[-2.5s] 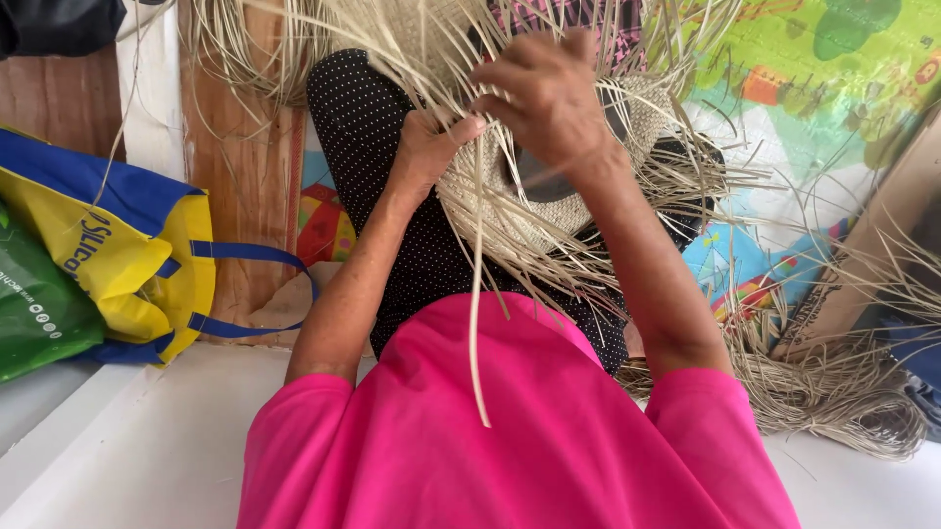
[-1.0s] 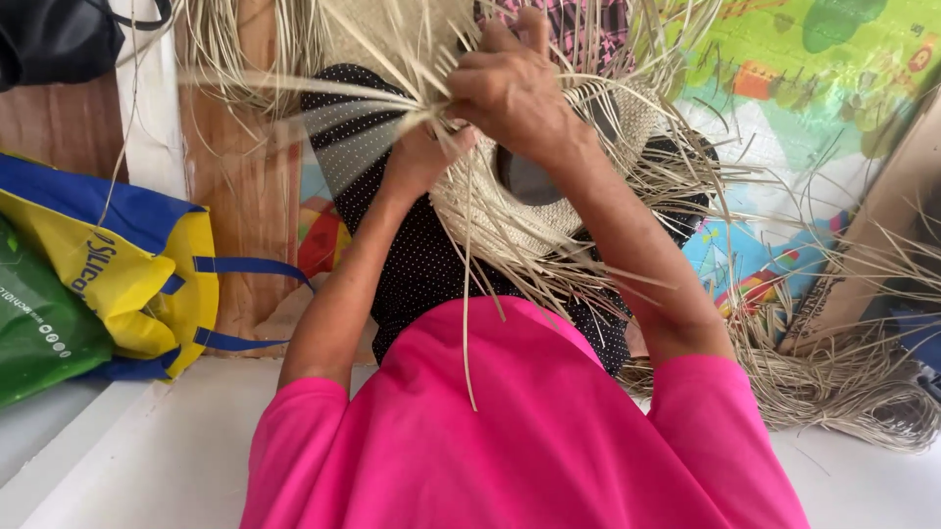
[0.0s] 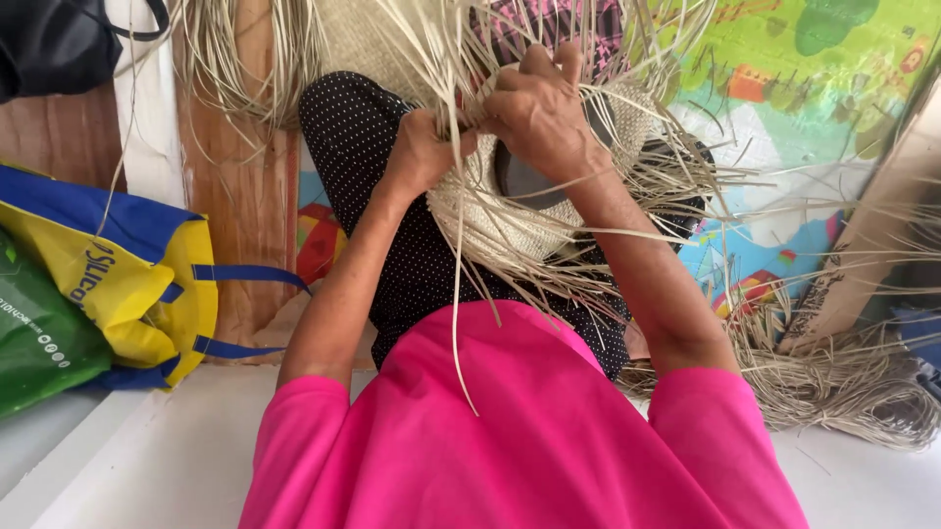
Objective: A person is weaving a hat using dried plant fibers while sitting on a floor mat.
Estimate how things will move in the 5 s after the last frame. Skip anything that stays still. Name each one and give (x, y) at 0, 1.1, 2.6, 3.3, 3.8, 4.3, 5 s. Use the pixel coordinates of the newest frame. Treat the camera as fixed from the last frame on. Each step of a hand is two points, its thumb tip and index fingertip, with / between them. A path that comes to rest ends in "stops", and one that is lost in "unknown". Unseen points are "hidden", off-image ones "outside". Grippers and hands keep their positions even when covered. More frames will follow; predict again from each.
left hand: (479, 133)/(468, 143) (495, 123)/(486, 115) (510, 117)/(507, 113) (501, 128)/(490, 87) (496, 124)/(487, 120) (502, 123)/(497, 120) (450, 116)/(444, 113)
right hand: (480, 115)/(496, 112) (494, 127)/(509, 129) (505, 165)/(502, 153) (477, 90)/(470, 32) (498, 112)/(503, 113) (510, 124)/(528, 119) (469, 260)/(447, 273)

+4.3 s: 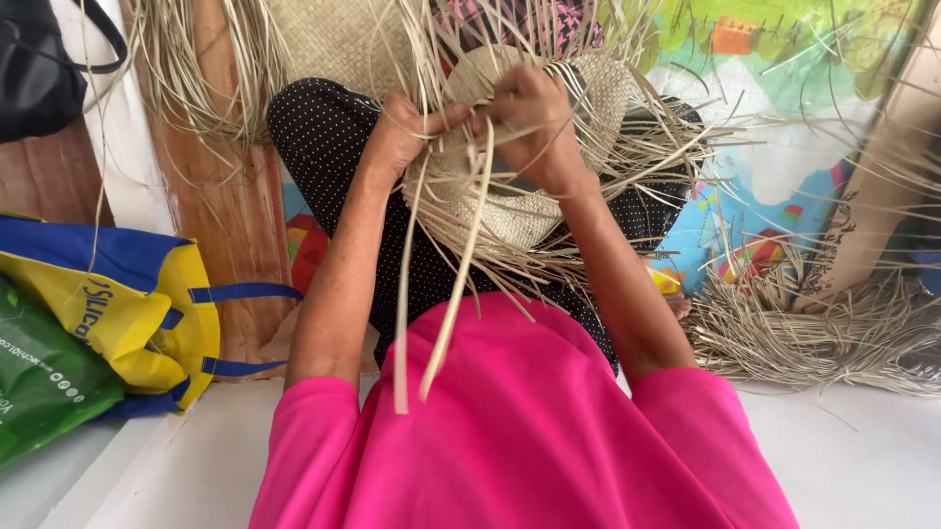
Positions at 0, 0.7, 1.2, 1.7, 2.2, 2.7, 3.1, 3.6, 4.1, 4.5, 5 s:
partly woven straw hat on a dark form: (520, 150) (520, 145) (520, 155) (529, 155) (532, 156) (516, 145) (536, 96) (594, 72) (611, 67) (609, 57) (616, 46)
left hand: (467, 114)/(463, 111) (413, 114)/(410, 111) (328, 156)/(353, 141) (419, 188)/(426, 177) (405, 178)/(433, 193) (397, 124)/(413, 98) (418, 31)/(439, 17) (456, 21)/(475, 22) (523, 94)/(516, 84) (501, 63)/(524, 51) (505, 63)/(520, 50)
right hand: (477, 113)/(493, 106) (452, 257)/(431, 273) (552, 309)/(532, 296) (533, 148)/(563, 158) (569, 126)/(541, 160) (544, 127)/(531, 152) (574, 81)/(559, 107) (633, 44)/(634, 80) (561, 133)/(607, 6) (570, 176)/(563, 108) (595, 164)/(584, 123)

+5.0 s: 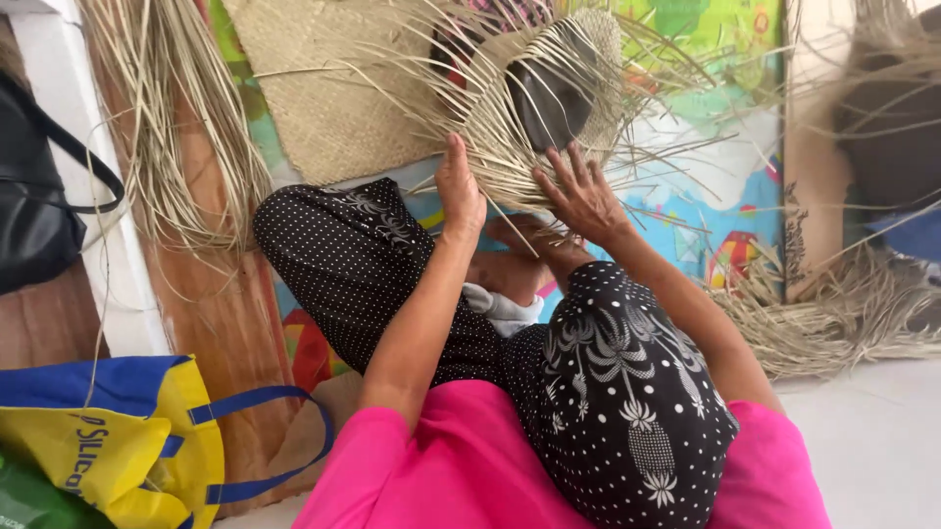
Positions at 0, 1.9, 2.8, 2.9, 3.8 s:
partly woven straw hat on a dark form: (541, 109) (568, 108) (552, 95) (552, 95) (551, 75)
right hand: (553, 206)/(532, 173) (729, 169)/(691, 152) (507, 186)/(483, 143) (503, 178)/(482, 145) (540, 97)/(551, 97)

